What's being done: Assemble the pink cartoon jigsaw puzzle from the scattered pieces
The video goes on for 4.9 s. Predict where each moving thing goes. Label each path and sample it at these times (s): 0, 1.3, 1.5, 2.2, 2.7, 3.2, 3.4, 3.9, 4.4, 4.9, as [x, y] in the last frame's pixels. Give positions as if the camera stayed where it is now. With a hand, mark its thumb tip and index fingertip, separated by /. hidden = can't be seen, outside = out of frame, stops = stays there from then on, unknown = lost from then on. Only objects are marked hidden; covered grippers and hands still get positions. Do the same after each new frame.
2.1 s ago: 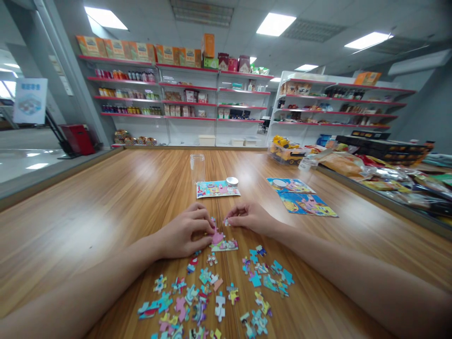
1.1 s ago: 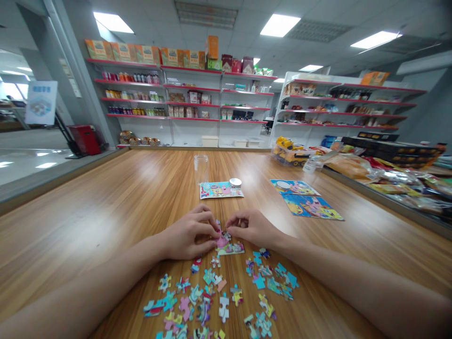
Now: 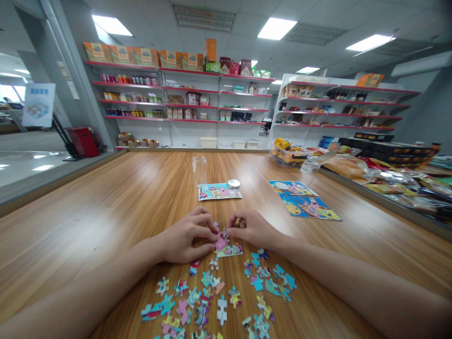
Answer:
left hand: [215, 248]/[221, 247] [215, 246]/[218, 248] [215, 253]/[224, 251] [214, 250]/[225, 250] [214, 250]/[224, 250] [213, 251]/[224, 251] [214, 251]/[226, 255] [214, 252]/[225, 255] [211, 242]/[223, 246] [212, 247]/[227, 248]
right hand: [226, 232]/[228, 230] [228, 230]/[227, 231] [227, 229]/[226, 230] [229, 230]/[225, 233] [228, 235]/[223, 238] [229, 231]/[224, 231] [228, 231]/[224, 231] [227, 233]/[223, 232] [227, 227]/[226, 228] [226, 229]/[225, 229]

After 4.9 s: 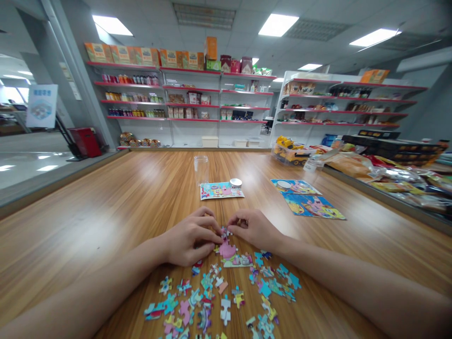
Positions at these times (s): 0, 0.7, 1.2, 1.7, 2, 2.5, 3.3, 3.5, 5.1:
partly assembled pink cartoon puzzle section: [230, 253] [230, 253] [231, 252] [231, 253] [230, 251] [224, 245] [223, 249] stops
left hand: [215, 247]/[230, 247] [214, 246]/[230, 248] [214, 244]/[228, 247] [215, 244]/[228, 247] [215, 243]/[226, 247] [215, 237]/[217, 238] [216, 246]/[221, 245] [216, 242]/[215, 243] unknown
right hand: [229, 228]/[228, 228] [234, 228]/[230, 229] [237, 235]/[231, 229] [232, 235]/[233, 229] [232, 232]/[233, 231] [234, 227]/[234, 227] [239, 236]/[233, 236] [242, 244]/[236, 247] [241, 247]/[236, 252]

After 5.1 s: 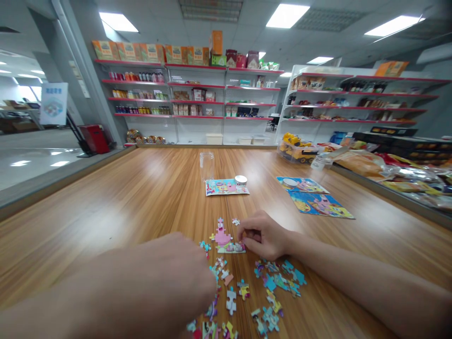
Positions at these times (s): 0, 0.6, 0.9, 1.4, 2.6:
right hand: [246, 242]/[241, 247] [247, 242]/[241, 246] [245, 241]/[239, 245] [234, 226]/[234, 231] [235, 230]/[238, 233]

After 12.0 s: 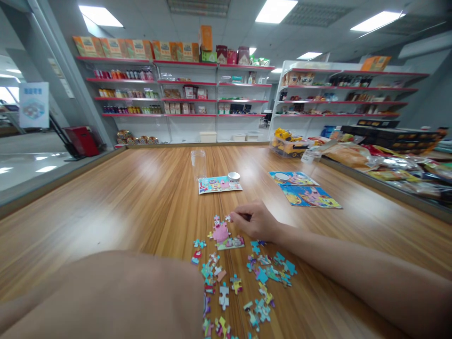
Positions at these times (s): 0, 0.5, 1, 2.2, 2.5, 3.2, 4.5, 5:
right hand: [233, 215]/[250, 224] [233, 215]/[250, 224] [232, 215]/[249, 225] [223, 237]/[229, 247] [232, 219]/[226, 219] [234, 217]/[231, 219] [233, 263]/[234, 267] [234, 213]/[234, 221]

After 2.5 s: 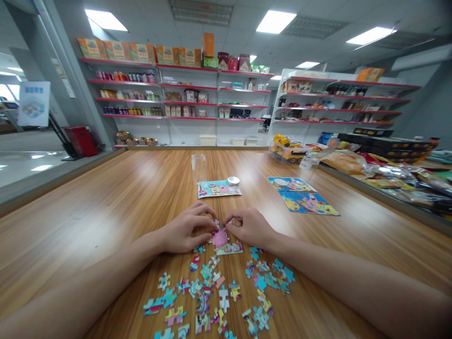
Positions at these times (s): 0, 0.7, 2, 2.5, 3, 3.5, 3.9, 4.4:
left hand: [213, 236]/[221, 233] [214, 241]/[222, 238] [213, 234]/[222, 226] [213, 240]/[222, 237] [209, 247]/[207, 248] [213, 230]/[208, 239] [211, 238]/[211, 239] [211, 238]/[210, 239]
right hand: [231, 224]/[225, 224] [233, 222]/[230, 224] [232, 269]/[233, 274] [233, 219]/[233, 226] [226, 234]/[225, 237] [233, 267]/[225, 270] [233, 211]/[236, 215] [247, 270]/[244, 261]

